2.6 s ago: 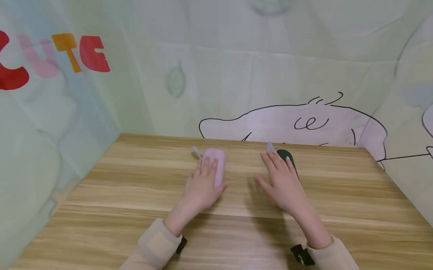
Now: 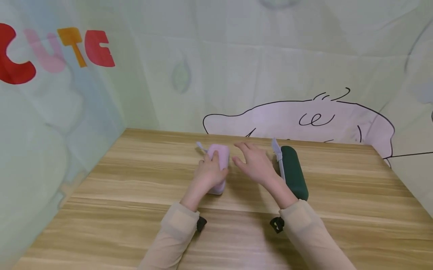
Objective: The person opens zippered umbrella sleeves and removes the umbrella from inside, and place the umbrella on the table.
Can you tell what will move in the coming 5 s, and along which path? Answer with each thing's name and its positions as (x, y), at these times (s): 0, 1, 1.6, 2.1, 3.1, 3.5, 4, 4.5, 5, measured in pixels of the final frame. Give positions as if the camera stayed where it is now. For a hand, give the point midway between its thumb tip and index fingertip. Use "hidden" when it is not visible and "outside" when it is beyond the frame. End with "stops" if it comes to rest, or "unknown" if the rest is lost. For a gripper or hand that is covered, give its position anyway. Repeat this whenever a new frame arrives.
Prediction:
right hand: (226, 150) (212, 146) (208, 146) (206, 146) (201, 145) (199, 148) stops

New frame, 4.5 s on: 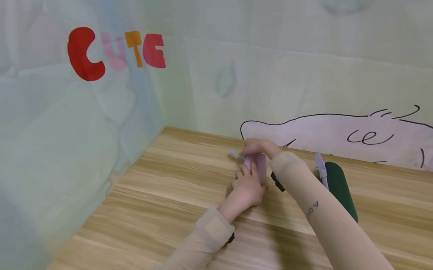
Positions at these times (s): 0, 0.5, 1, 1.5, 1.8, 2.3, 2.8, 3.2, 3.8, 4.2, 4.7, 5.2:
right hand: (236, 154) (237, 156) (236, 153) (237, 152) (237, 151) (238, 151) (239, 151) (241, 150) (241, 149) stops

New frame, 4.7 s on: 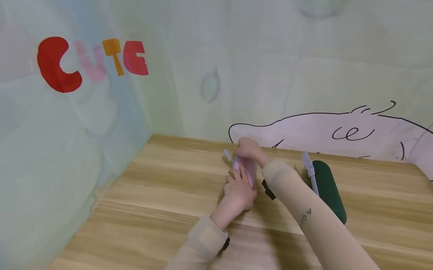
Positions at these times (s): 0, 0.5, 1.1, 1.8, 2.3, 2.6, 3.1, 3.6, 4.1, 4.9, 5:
right hand: (231, 152) (232, 151) (233, 151) (234, 151) (235, 152) (237, 150) (239, 151) (239, 151) (241, 151) stops

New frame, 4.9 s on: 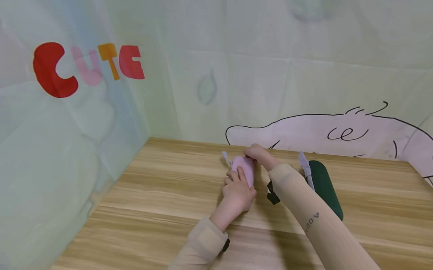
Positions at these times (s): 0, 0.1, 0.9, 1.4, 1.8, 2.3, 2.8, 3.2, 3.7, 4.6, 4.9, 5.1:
right hand: (240, 154) (240, 155) (242, 156) (242, 156) (244, 156) (245, 156) (240, 156) (242, 158) (243, 159) (246, 160) stops

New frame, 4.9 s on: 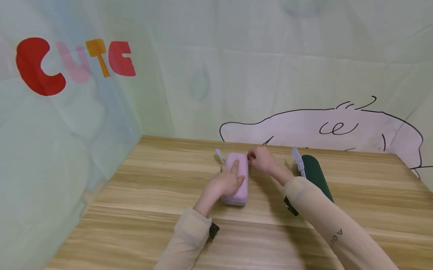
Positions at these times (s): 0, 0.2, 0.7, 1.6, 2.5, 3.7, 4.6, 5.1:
right hand: (241, 158) (241, 158) (243, 159) (242, 161) (243, 163) (243, 165) stops

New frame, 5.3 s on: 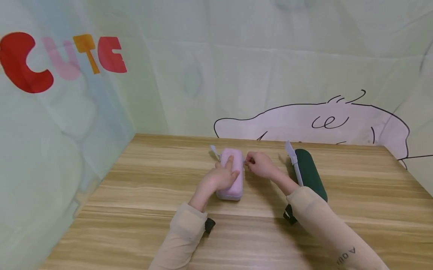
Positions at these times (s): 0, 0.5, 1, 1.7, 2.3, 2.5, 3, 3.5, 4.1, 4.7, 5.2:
right hand: (239, 164) (239, 166) (239, 167) (238, 169) (238, 170) (238, 171) (239, 173) (239, 175) (239, 177) stops

